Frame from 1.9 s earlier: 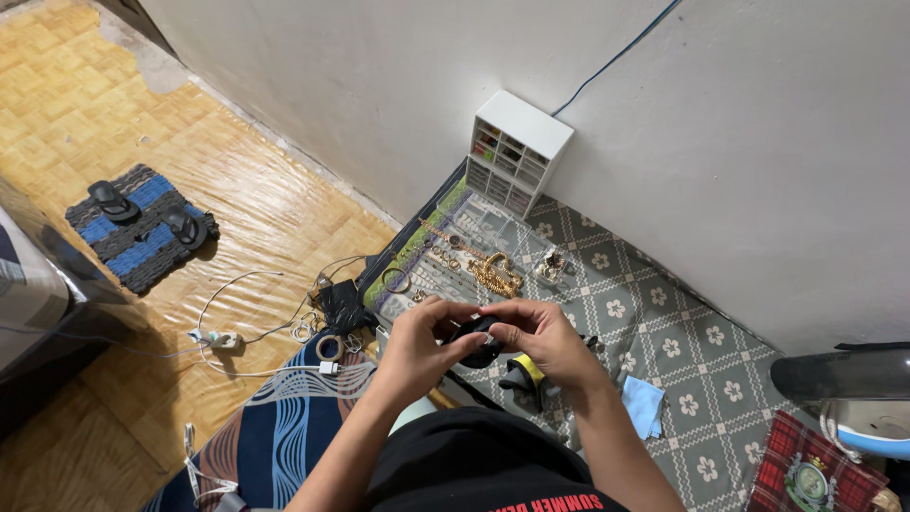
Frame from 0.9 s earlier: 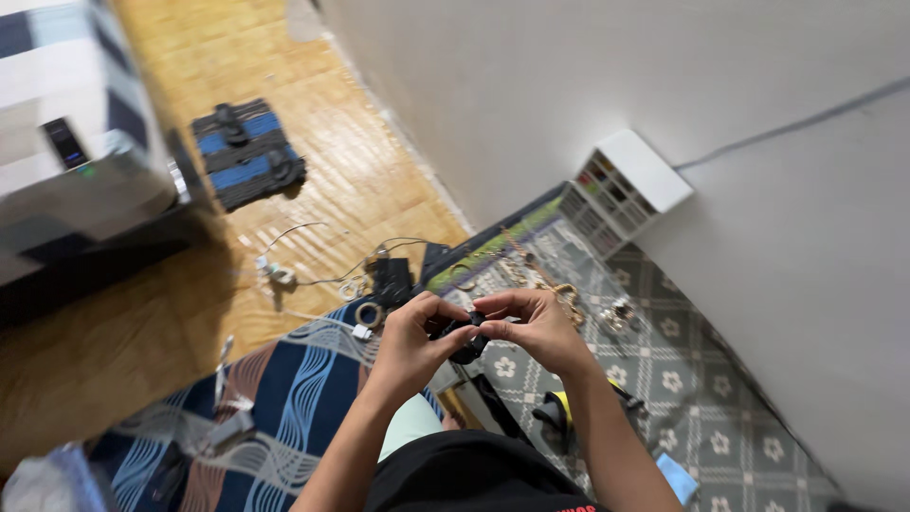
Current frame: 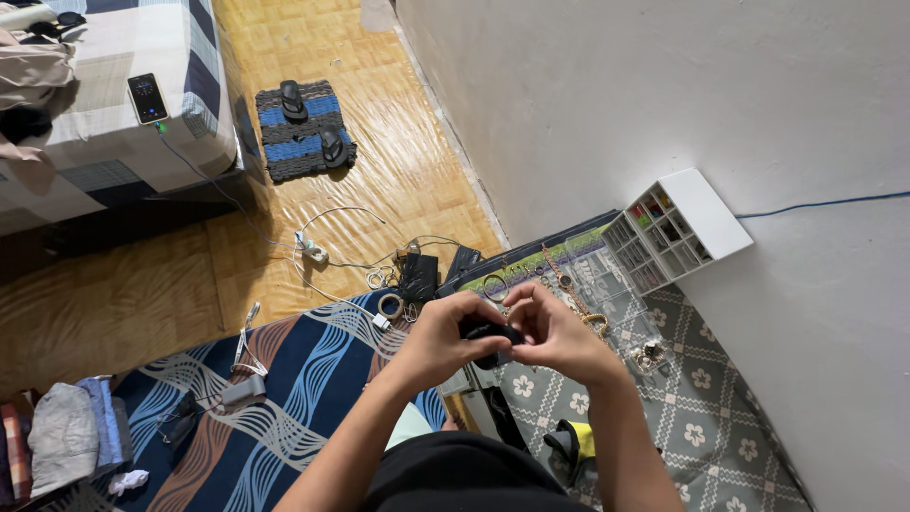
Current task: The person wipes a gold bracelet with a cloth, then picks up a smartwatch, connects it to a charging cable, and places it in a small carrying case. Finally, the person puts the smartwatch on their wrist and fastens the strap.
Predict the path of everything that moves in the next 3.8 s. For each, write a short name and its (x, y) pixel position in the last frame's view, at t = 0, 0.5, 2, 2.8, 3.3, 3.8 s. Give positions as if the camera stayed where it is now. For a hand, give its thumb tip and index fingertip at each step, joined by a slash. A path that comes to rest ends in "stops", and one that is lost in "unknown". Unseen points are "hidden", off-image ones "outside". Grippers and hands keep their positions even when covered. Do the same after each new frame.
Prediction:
black smartwatch: (491, 341) (496, 349) (526, 326) (539, 320) (535, 314) (513, 312)
left hand: (504, 344)/(498, 323) (498, 342)/(496, 326) (533, 315)/(525, 312) (529, 315)/(527, 305) (537, 318)/(530, 288) (509, 303)/(506, 293)
right hand: (504, 354)/(501, 307) (522, 347)/(530, 310) (555, 296)/(567, 287) (594, 256)/(591, 250) (608, 247)/(572, 246) (569, 254)/(548, 253)

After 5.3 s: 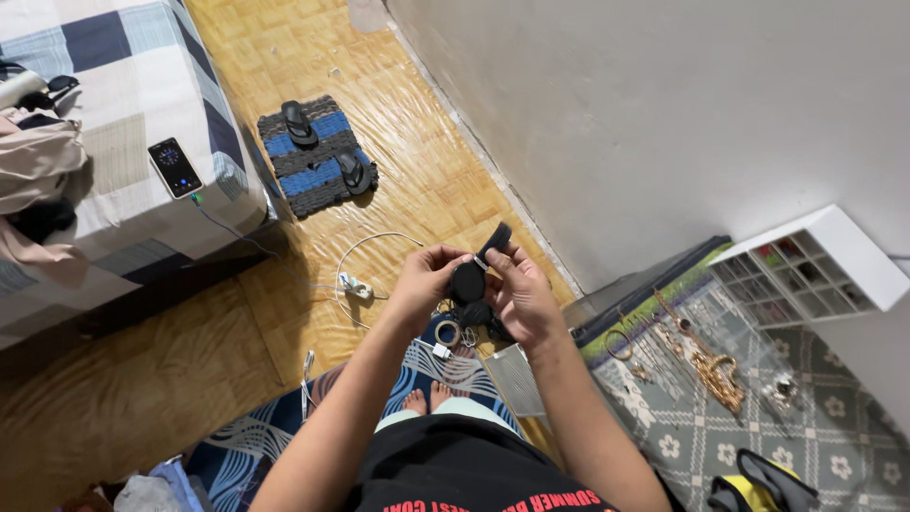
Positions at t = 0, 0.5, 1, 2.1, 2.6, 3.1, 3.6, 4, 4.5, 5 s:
black smartwatch: (468, 282) (441, 221) (339, 159) (303, 140) (299, 138) (311, 143) (308, 142) (304, 140) stops
left hand: (467, 256)/(470, 261) (427, 218)/(437, 214) (325, 145)/(340, 146) (237, 209)/(239, 203) (290, 124)/(295, 121) (308, 132)/(307, 128) (310, 148)/(303, 128) (305, 138)/(300, 128) (296, 129)/(296, 127) (300, 142)/(292, 119)
right hand: (494, 254)/(492, 244) (458, 205)/(461, 199) (351, 146)/(349, 146) (316, 130)/(317, 132) (323, 136)/(321, 138) (335, 138)/(333, 140) (328, 133)/(328, 135) (325, 133)/(324, 135) stops

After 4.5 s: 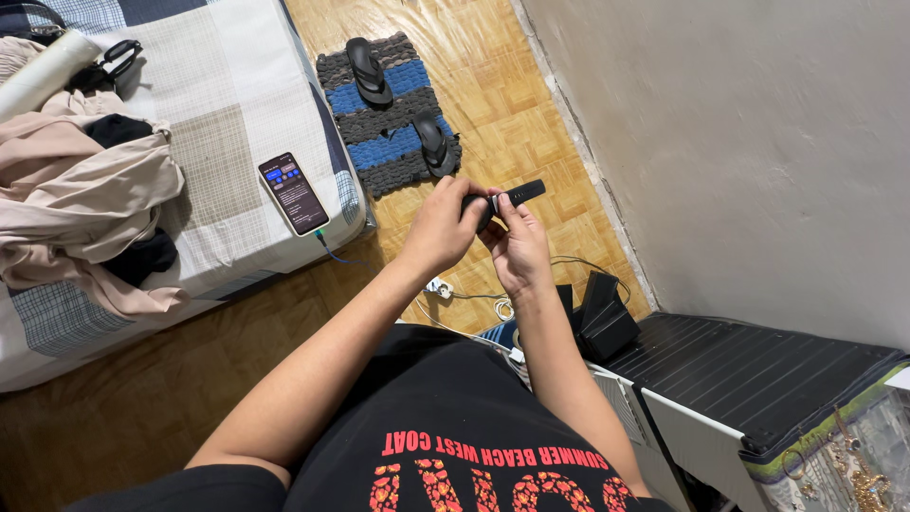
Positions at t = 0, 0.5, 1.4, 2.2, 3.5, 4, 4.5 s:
black smartwatch: (478, 209) (475, 206) (469, 209) (513, 265) (489, 274) (469, 256) (472, 253)
left hand: (482, 202)/(479, 194) (491, 225)/(481, 189) (478, 214)/(468, 198) (515, 255)/(503, 253) (425, 256)/(420, 250) (334, 247)/(291, 230) (333, 249)/(287, 235)
right hand: (505, 199)/(494, 194) (502, 194)/(489, 191) (493, 199)/(480, 196) (523, 252)/(518, 236) (508, 254)/(505, 239) (486, 238)/(484, 227) (490, 237)/(489, 228)

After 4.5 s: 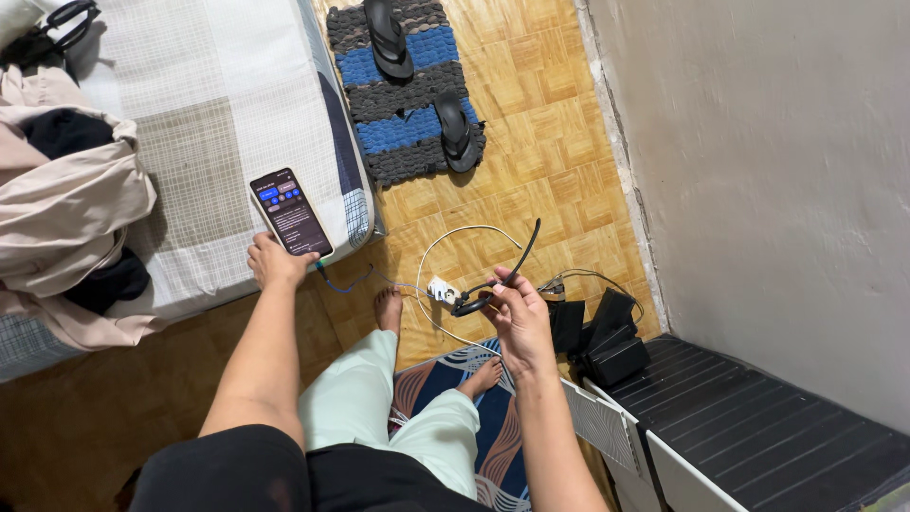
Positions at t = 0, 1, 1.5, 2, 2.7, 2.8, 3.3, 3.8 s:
black smartwatch: (475, 303) (471, 315) (567, 412) outside outside outside outside outside
left hand: (318, 257)/(266, 237) (416, 263)/(409, 255) (585, 402)/(590, 378) outside outside outside outside outside
right hand: (500, 288)/(498, 273) (497, 295)/(497, 277) (606, 404)/(603, 362) outside/(742, 487) outside outside outside outside

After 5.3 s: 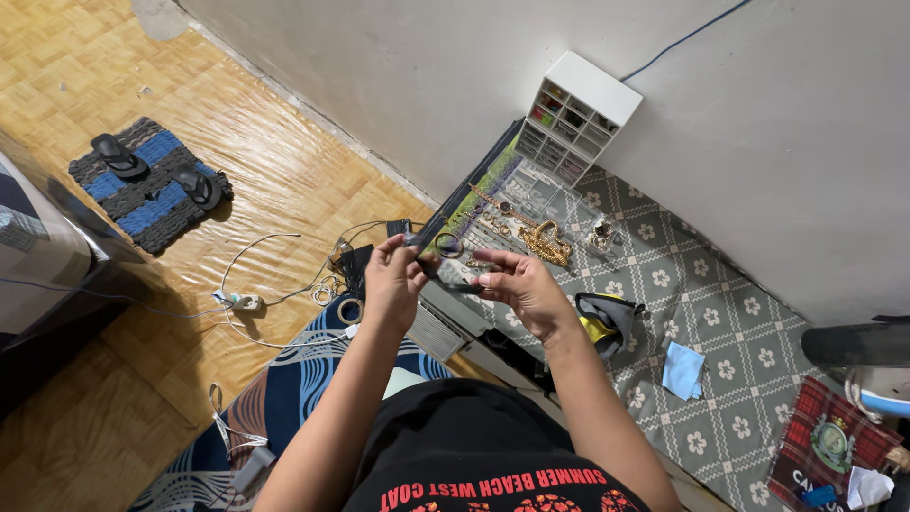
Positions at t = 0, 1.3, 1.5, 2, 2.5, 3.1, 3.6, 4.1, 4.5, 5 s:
black smartwatch: (434, 269) (510, 307) (513, 308) (512, 303) (491, 316) (425, 318) (405, 298) (399, 291) (394, 286) (388, 279)
yellow and grey cloth: (601, 323) (581, 327) (582, 327) (606, 325) (510, 336) (426, 300) (398, 263) (369, 251) (354, 247) (428, 183)
left hand: (408, 248)/(398, 238) (524, 317)/(519, 310) (527, 317)/(525, 302) (522, 305)/(524, 291) (499, 323)/(494, 310) (432, 325)/(420, 316) (414, 307)/(399, 304) (388, 272)/(391, 277) (389, 266)/(383, 268) (392, 293)/(397, 301)
right hand: (484, 274)/(475, 255) (586, 307)/(598, 286) (589, 317)/(599, 302) (643, 303)/(631, 303) (523, 319)/(502, 317) (448, 278)/(432, 288) (435, 234)/(415, 248) (398, 240)/(379, 248) (403, 236)/(382, 240) (471, 155)/(447, 149)

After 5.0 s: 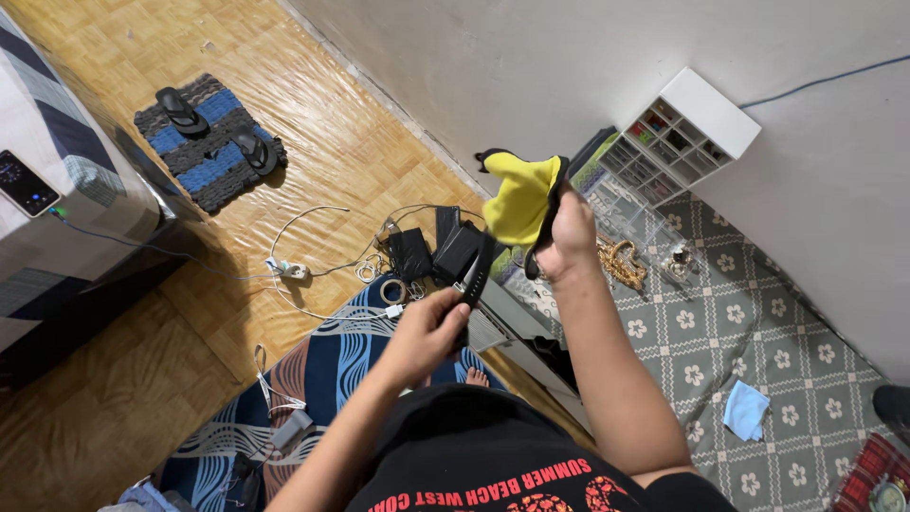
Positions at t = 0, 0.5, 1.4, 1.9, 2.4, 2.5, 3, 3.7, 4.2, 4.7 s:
black smartwatch: (465, 294) (416, 276) (406, 271) (387, 261) hidden hidden hidden (441, 270) (451, 276) (441, 296)
yellow and grey cloth: (523, 203) (431, 308) (494, 301) (486, 284) (447, 326) (443, 324) (449, 262) (449, 245) stops
left hand: (469, 311)/(471, 317) (440, 287)/(431, 281) (417, 271)/(404, 285) (396, 252)/(389, 273) (446, 270)/(437, 280) (451, 273)/(440, 282) (461, 273)/(450, 283) (461, 281)/(450, 292) (455, 284)/(447, 294) (443, 278)/(445, 292)
right hand: (562, 175)/(537, 166) (443, 263)/(436, 287) (482, 254)/(481, 280) (493, 223)/(476, 246) (456, 264)/(443, 271) (457, 264)/(448, 267) (467, 237)/(454, 241) (469, 219)/(460, 222) stops

